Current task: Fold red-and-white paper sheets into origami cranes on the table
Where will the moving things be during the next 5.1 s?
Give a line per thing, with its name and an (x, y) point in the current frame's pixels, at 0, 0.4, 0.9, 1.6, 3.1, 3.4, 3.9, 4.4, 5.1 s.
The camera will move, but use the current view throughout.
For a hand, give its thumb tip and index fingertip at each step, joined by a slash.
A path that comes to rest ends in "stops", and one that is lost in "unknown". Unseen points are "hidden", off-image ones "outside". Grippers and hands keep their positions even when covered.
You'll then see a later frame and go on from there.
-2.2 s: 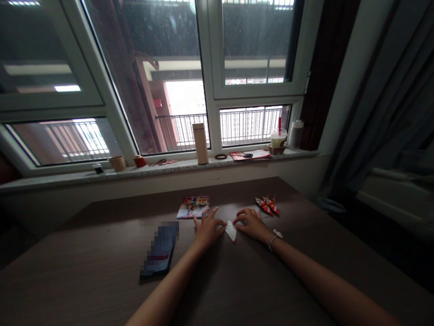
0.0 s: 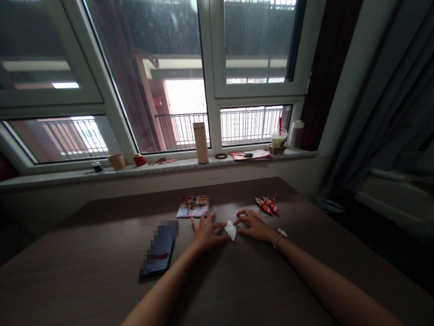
left hand: (230, 238)/(226, 225) (228, 234)/(226, 225) (227, 232)/(226, 225) stops
right hand: (238, 232)/(234, 225) (236, 231)/(233, 224) (236, 229)/(234, 227) (239, 227)/(234, 226) (235, 223)/(234, 223) (235, 224)/(233, 224) (235, 226)/(232, 227) stops

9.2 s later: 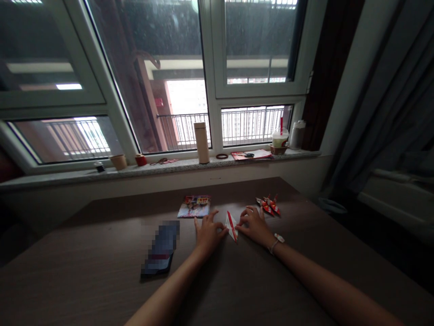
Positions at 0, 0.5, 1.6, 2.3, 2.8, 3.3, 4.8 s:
left hand: (226, 230)/(226, 231) (226, 230)/(230, 227) (228, 231)/(231, 228) (227, 230)/(227, 229) (226, 230)/(226, 231) (224, 229)/(224, 229) (223, 222)/(222, 223)

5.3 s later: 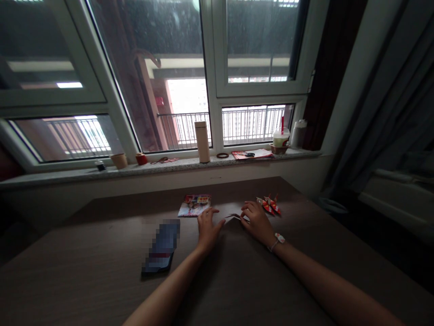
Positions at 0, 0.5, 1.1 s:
right hand: (242, 216)/(241, 218) (239, 223)/(237, 223) (237, 226)/(234, 227)

